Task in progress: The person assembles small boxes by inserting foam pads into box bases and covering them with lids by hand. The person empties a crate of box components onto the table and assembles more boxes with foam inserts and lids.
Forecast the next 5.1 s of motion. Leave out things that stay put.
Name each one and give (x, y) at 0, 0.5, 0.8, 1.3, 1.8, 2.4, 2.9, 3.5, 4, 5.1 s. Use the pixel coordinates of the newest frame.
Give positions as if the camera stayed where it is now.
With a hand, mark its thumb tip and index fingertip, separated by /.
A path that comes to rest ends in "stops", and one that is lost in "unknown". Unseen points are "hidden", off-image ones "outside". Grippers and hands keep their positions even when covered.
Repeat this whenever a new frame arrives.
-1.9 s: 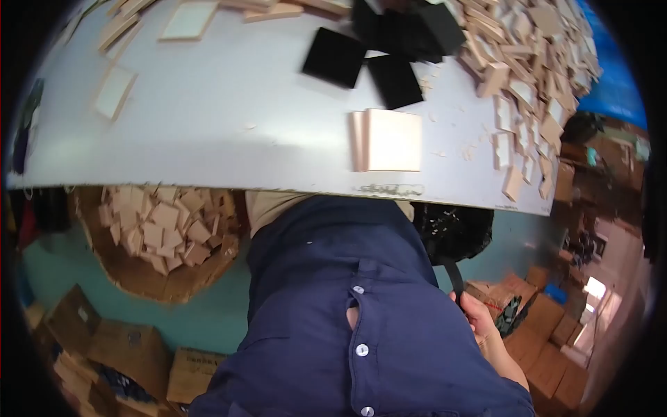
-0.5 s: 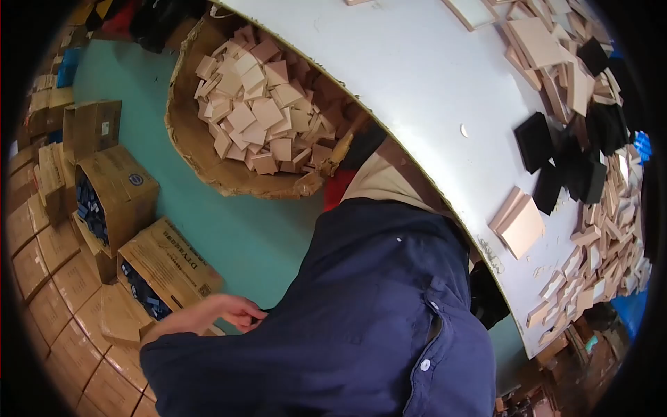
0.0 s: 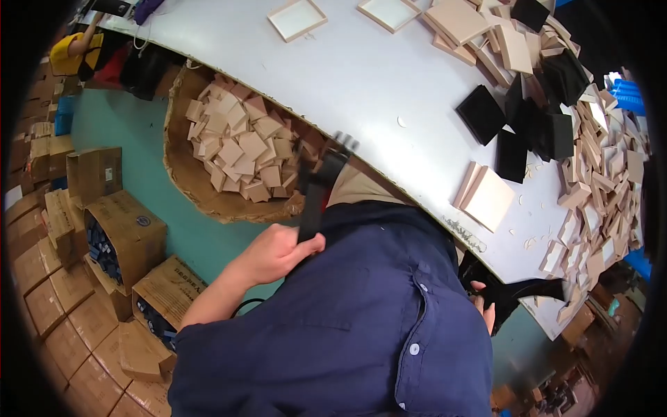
left hand: (321, 240)/(310, 251) (383, 239)/(387, 226) (405, 250)/(393, 184) (405, 238)/(407, 217) (440, 248)/(444, 246) (456, 254)/(443, 266) (457, 263)/(439, 272) (419, 251)/(405, 250) (362, 212)/(362, 197) (317, 49)/(300, 24)
right hand: (479, 292)/(477, 282) (459, 293)/(483, 273) (477, 295)/(493, 283) (468, 277)/(478, 271) (456, 276)/(459, 269) (461, 268)/(465, 264) (464, 272)/(467, 262) (462, 284)/(466, 269) (456, 287)/(457, 285) (473, 224)/(492, 193)

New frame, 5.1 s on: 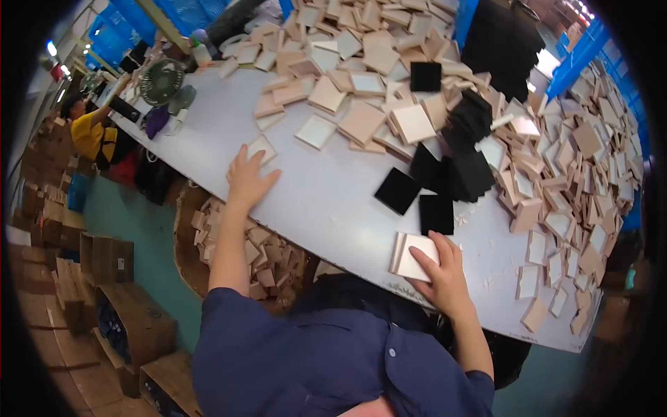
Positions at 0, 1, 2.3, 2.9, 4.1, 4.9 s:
pink box base: (261, 151) (427, 272) (424, 265) (415, 259) (403, 255) (415, 254)
black foam pad: (437, 214) (436, 217) (425, 264) (415, 259) hidden hidden
pink box lid: (525, 215) (525, 215) (528, 212) (440, 255) (422, 264) (420, 264)
left hand: (272, 174)/(260, 155) (406, 288)/(413, 273) (403, 285)/(429, 263) (401, 282)/(425, 244) (402, 270)/(425, 219) (347, 183)/(338, 159)
right hand: (413, 280)/(413, 250) (444, 223)/(458, 224) (518, 212)/(542, 202) (437, 279)/(448, 231) (413, 286)/(419, 245) (412, 287)/(413, 246)

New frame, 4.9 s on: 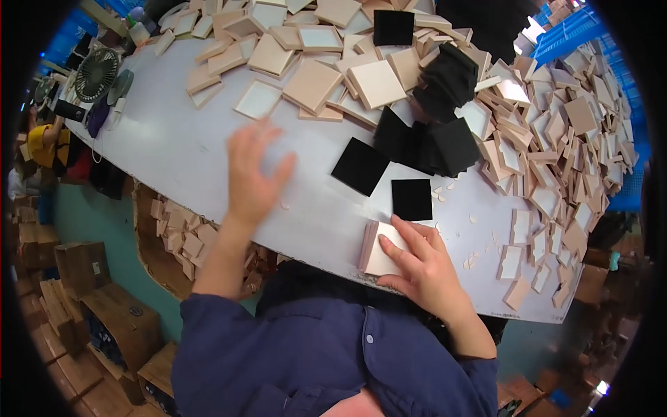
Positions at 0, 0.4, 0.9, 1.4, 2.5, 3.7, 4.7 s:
stack of closed pink boxes: (370, 250) (370, 250) hidden hidden hidden (147, 240) hidden
pink box base: (375, 249) (375, 249) hidden hidden hidden (145, 233) hidden
pink box lid: (390, 249) (390, 249) hidden hidden hidden (147, 228) hidden
pink box base: (257, 100) (260, 119) (395, 256) (400, 256) (372, 268) (142, 227) hidden
black foam pad: (412, 199) (411, 200) (430, 249) (395, 256) hidden hidden hidden
pink box lid: hidden hidden hidden hidden (396, 261) (141, 223) hidden
left hand: (296, 165)/(282, 136) (271, 145)/(251, 135) (377, 281)/(395, 234) (376, 279)/(402, 253) (380, 283)/(389, 226) (159, 247)/(127, 233) (263, 65)/(248, 48)
right hand: (383, 284)/(382, 239) (426, 201)/(440, 200) (446, 248)/(452, 258) (479, 192)/(495, 188) (397, 288)/(407, 242) (446, 211)/(451, 187) (453, 166)/(438, 121)

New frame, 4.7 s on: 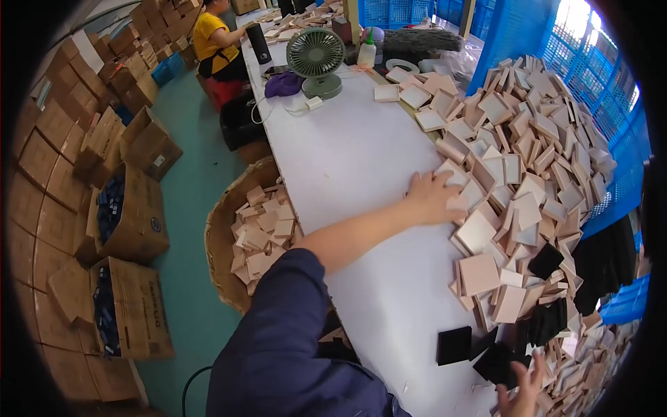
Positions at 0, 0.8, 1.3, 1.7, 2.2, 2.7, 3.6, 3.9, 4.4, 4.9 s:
blue plastic crate: (573, 83) (573, 83) (573, 83) (590, 116) (584, 139) (582, 155) (572, 155) (598, 170) stops
black foam pad: hidden hidden hidden hidden hidden hidden hidden (526, 371) (512, 374) (537, 402)
left hand: (460, 219)/(457, 188) (464, 136)/(458, 118) (456, 176)/(460, 162) (450, 121)/(448, 109) (493, 56)/(474, 45) (460, 48)/(454, 47) (492, 136)/(491, 132) (428, 128)/(431, 110) (377, 355)/(408, 307) (387, 355)/(388, 348)
right hand: (505, 384)/(521, 357) (547, 184)/(557, 173) (606, 188)/(617, 176) unknown

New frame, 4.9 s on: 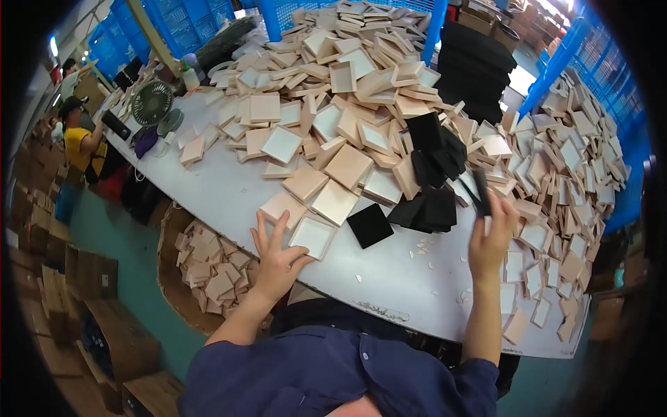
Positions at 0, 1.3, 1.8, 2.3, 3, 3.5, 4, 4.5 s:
pink box base: (312, 238) (383, 289) (377, 286) (363, 289) (364, 291) (369, 291) (387, 297) (387, 297)
black foam pad: (482, 192) (386, 283) (379, 281) hidden hidden hidden hidden hidden
pink box lid: (492, 237) (492, 237) (480, 243) (382, 287) (380, 295) (387, 295) (392, 300) (392, 300)
pink box base: (282, 207) (282, 207) (282, 207) (282, 207) (282, 207) (282, 207) (287, 214) (366, 273)
left hand: (310, 260)/(305, 253) (379, 306)/(396, 267) (360, 300)/(381, 275) (361, 296)/(375, 254) (360, 299)/(374, 262) (360, 304)/(371, 272) (292, 233)/(292, 192) (358, 307)/(360, 268)
right hand: (483, 214)/(492, 190) (387, 292)/(401, 291) (475, 262)/(484, 232) (381, 305)/(380, 270) (381, 309)/(378, 276) (378, 303)/(378, 274) (382, 306)/(377, 276) (418, 250)/(431, 256)

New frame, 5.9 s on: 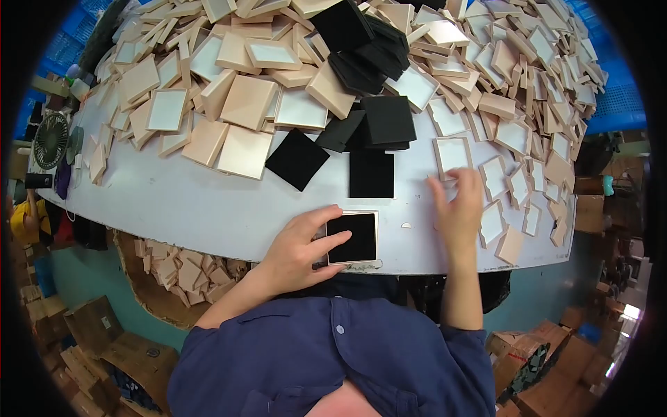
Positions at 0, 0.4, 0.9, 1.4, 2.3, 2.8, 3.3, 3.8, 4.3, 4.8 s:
pink box base: (351, 238) (353, 237) (336, 243) (333, 243) (352, 241) hidden hidden hidden hidden hidden
black foam pad: (351, 238) (352, 236) (332, 248) hidden hidden hidden hidden hidden hidden hidden
pink box lid: (452, 157) (425, 194) (359, 227) (351, 236) (353, 234) hidden hidden hidden hidden hidden
pink box base: (244, 152) (244, 152) (244, 152) (244, 152) (240, 170) (346, 239) (349, 238) (349, 237) (329, 238) (322, 245)
black foam pad: (371, 173) (371, 173) (371, 173) (371, 173) (361, 181) (381, 184) (349, 238) (349, 237) (329, 237) hidden
pink box lid: (491, 223) (491, 223) (491, 223) (491, 223) (491, 223) (491, 223) (491, 223) (482, 204) (360, 233) (344, 238)
left hand: (336, 267)/(347, 237) (337, 262)/(349, 223) (336, 261)/(332, 200) (338, 262)/(341, 212) (254, 197)/(222, 159) (333, 268)/(328, 242) (339, 265)/(352, 229) (339, 266)/(349, 236) (338, 263)/(326, 207) (341, 264)/(333, 204)
right hand: (433, 180)/(451, 179) (463, 195)/(451, 197) (364, 249)/(372, 222) (356, 268)/(343, 233) (369, 186)/(388, 190) (400, 187)/(410, 197) (366, 244)/(383, 241) (475, 223)/(482, 223) (359, 232)/(363, 205) (348, 269)/(337, 229)

